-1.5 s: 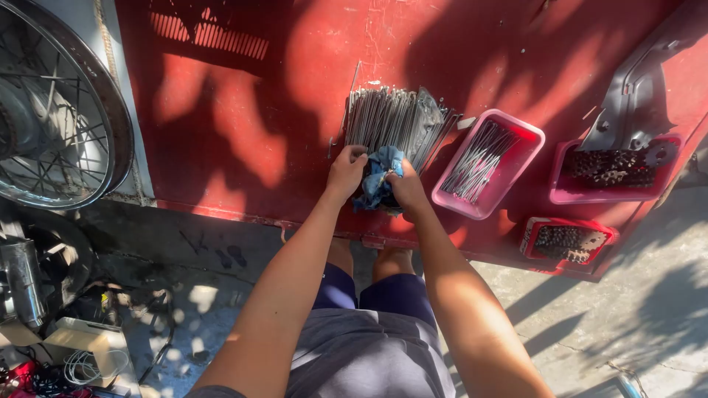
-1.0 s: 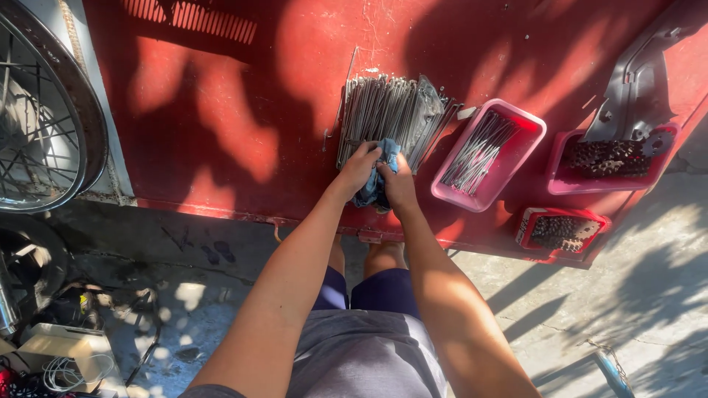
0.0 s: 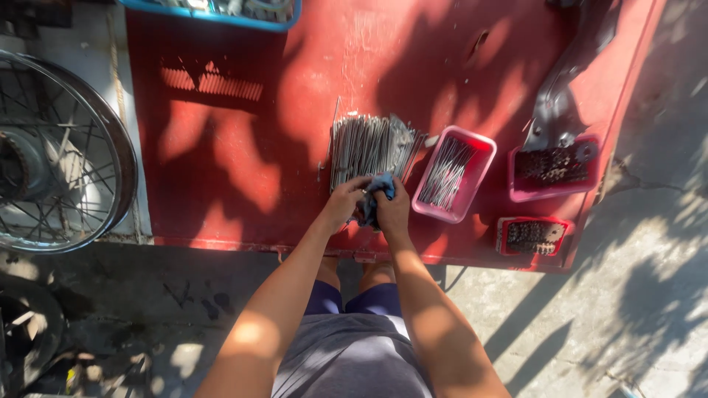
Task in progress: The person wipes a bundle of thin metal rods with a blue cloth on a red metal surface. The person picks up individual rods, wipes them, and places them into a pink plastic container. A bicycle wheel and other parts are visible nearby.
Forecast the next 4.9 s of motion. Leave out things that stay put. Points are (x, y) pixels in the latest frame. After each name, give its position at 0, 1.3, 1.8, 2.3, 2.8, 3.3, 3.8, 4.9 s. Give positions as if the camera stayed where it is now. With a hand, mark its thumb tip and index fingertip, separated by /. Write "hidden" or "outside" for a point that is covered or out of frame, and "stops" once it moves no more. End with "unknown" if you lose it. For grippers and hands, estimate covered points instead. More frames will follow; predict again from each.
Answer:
blue cloth: (377, 197) (447, 203) (424, 277) (450, 177) (427, 206) (479, 195) (431, 227) (479, 168)
thin metal spoke: (366, 192) (417, 211) (388, 242) (425, 209) (392, 215) (439, 223) (393, 225) (422, 211)
left hand: (363, 193)/(376, 181) (404, 222)/(400, 209) (394, 190)/(366, 212) (417, 254)/(401, 240) (377, 220)/(354, 216) (414, 252)/(410, 242) (392, 230)/(377, 229) (396, 254)/(397, 254)
right hand: (377, 188)/(380, 174) (479, 191)/(451, 187) (437, 246)/(418, 252) (471, 165)/(446, 168) (427, 212)/(427, 215) (502, 192)/(482, 203) (484, 193)/(450, 182) (495, 161)/(483, 154)

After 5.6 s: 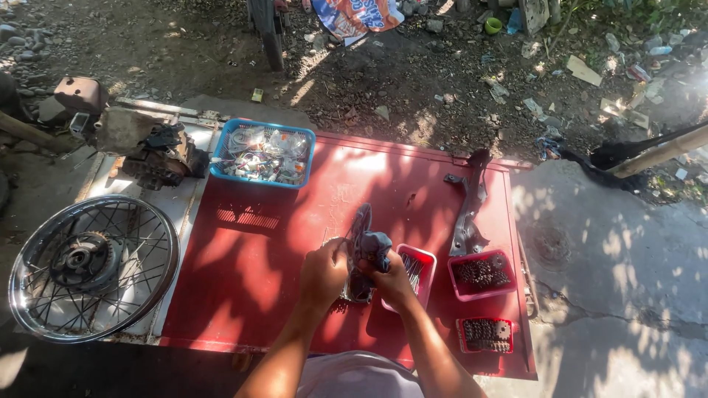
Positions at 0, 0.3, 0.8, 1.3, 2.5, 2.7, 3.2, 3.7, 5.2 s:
blue cloth: (367, 248) (382, 240) (382, 241) (363, 259) (351, 261) (381, 264) (357, 235) (390, 227) (420, 228)
thin metal spoke: (352, 253) (356, 256) (364, 260) (338, 246) (346, 246) (331, 240) (354, 244) (377, 247) (397, 260)
left hand: (342, 247)/(345, 239) (334, 243)/(334, 238) (351, 256)/(357, 257) (318, 232)/(316, 224) (338, 238)/(337, 246) (292, 226)/(293, 242) (350, 244)/(356, 239) (372, 255)/(375, 257) (377, 281)/(375, 277)
right hand: (359, 264)/(359, 258) (391, 247)/(390, 245) (392, 246)/(383, 235) (362, 251)/(359, 249) (349, 257)/(349, 254) (382, 261)/(380, 256) (369, 236)/(354, 239) (417, 215)/(392, 210) (440, 231)/(426, 220)

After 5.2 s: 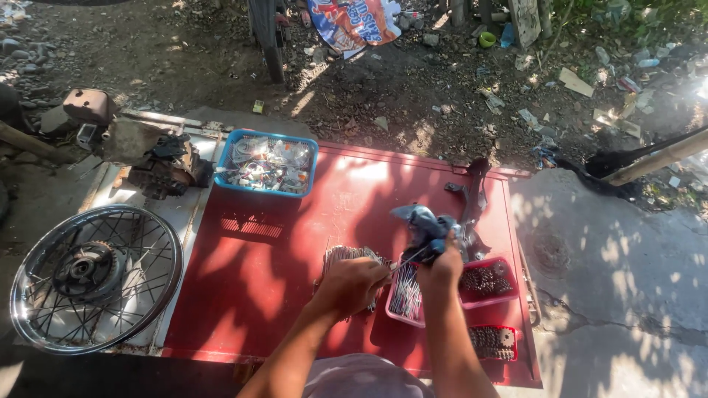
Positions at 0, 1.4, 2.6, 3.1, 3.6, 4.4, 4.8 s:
blue cloth: (427, 230) (372, 268) (385, 277) (388, 275) (388, 290) (403, 239) (399, 249)
thin metal spoke: (406, 261) (336, 241) (347, 249) (354, 248) (358, 243) (397, 262) (376, 249)
left hand: (387, 281)/(385, 277) (287, 225)/(295, 240) (330, 243)/(327, 238) (345, 244)/(346, 238) (352, 240)/(352, 230) (389, 260)/(389, 269) (367, 255)/(370, 252)
right hand: (447, 233)/(433, 223) (391, 259)/(383, 254) (393, 266)/(384, 263) (402, 264)/(392, 265) (399, 255)/(387, 268) (427, 223)/(412, 229) (405, 233)/(399, 228)

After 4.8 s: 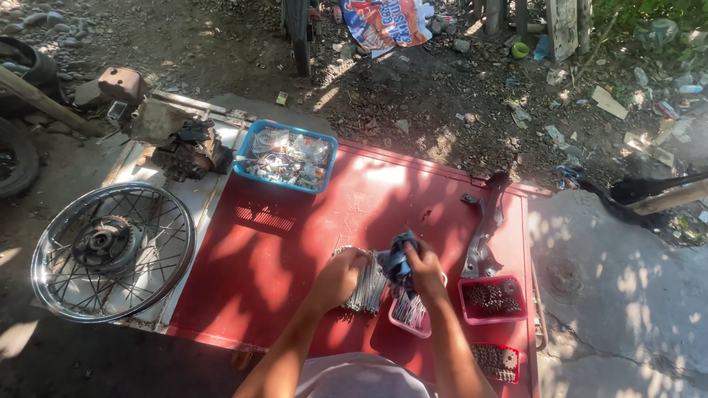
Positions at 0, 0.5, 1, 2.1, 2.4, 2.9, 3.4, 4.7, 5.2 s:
blue cloth: (399, 259) (396, 259) (402, 267) (397, 278) (404, 267) (400, 269) (414, 268) (428, 291) (409, 336)
thin metal spoke: (376, 256) (380, 269) (376, 264) (372, 263) (383, 262) (383, 262) (391, 254) (416, 251) (413, 281)
left hand: (365, 262)/(369, 259) (368, 270)/(368, 273) (365, 271)/(363, 271) (357, 261)/(356, 259) (375, 280)/(367, 268) (367, 267)/(369, 261) (383, 261)/(381, 257) (411, 262)/(410, 261) (408, 291)/(408, 288)
right hand: (407, 243)/(402, 237) (406, 242)/(403, 248) (422, 246)/(411, 250) (397, 262)/(401, 274) (424, 245)/(409, 247) (406, 253)/(406, 260) (432, 249)/(413, 247) (432, 282)/(436, 267) (412, 299)/(410, 299)

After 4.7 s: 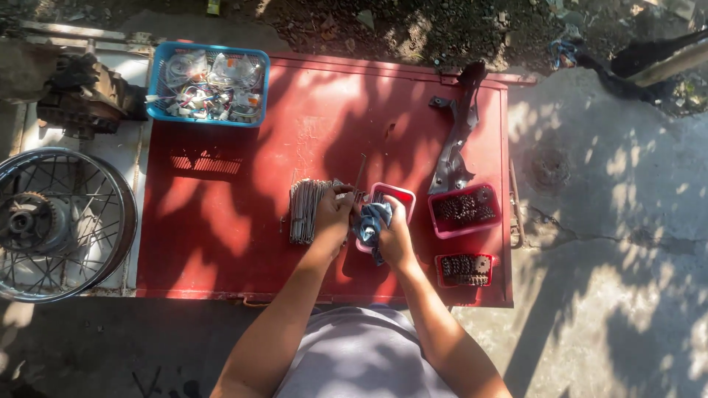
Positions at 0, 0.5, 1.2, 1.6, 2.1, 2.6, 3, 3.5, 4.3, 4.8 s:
blue cloth: (372, 224) (362, 265) (375, 248) (352, 235) (334, 235) (326, 225) (323, 225) (322, 224) (323, 236) (341, 232)
thin metal spoke: (358, 181) (368, 209) (384, 207) hidden hidden hidden hidden hidden hidden hidden
left hand: (353, 195)/(353, 193) (364, 219)/(364, 215) (374, 226)/(373, 221) (350, 228)/(352, 230) (312, 212)/(322, 217) (312, 208)/(319, 212) (317, 212)/(318, 217) (316, 212)/(317, 214) (300, 213)/(303, 210) (268, 199)/(270, 199)
right hand: (375, 215)/(380, 198) (364, 229)/(364, 228) (383, 219)/(388, 219) (356, 220)/(360, 218) (334, 224)/(340, 229) (321, 217)/(321, 212) (319, 214)/(319, 215) (318, 213)/(316, 212) (323, 225)/(322, 228) (354, 214)/(351, 213)

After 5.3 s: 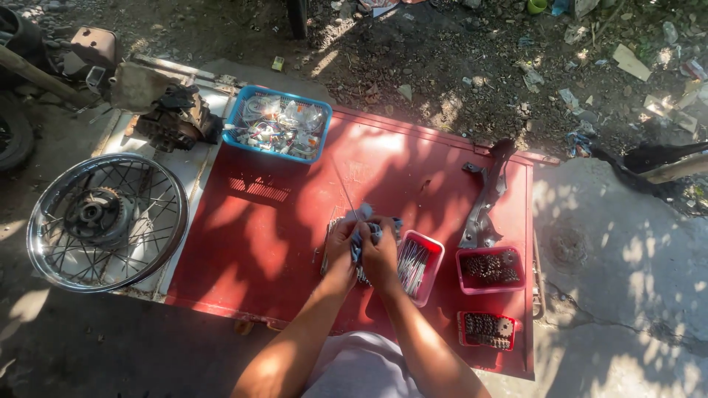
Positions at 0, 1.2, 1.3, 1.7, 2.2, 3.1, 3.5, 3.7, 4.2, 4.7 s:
blue cloth: (367, 232) (373, 206) (373, 214) (399, 216) (401, 214) (388, 221) (383, 219) (399, 214) (393, 216) (388, 215)
thin metal spoke: (347, 197) (347, 165) (348, 162) (380, 208) hidden hidden (350, 174) hidden hidden hidden
left hand: (359, 224)/(364, 222) (351, 206)/(352, 208) (355, 209)/(358, 209) (362, 224)/(373, 210) (363, 235)/(373, 250) (348, 199)/(370, 220) (344, 194)/(345, 221) (364, 219)/(369, 251) (358, 210)/(364, 242) (353, 204)/(338, 232)
right hand: (362, 225)/(369, 220) (360, 221)/(363, 210) (359, 217)/(365, 207) (390, 220)/(391, 214) (394, 209)/(397, 205) (384, 215)/(384, 210) (378, 216)/(378, 208) (392, 210)/(392, 205) (384, 213)/(381, 209) (380, 216)/(379, 211)

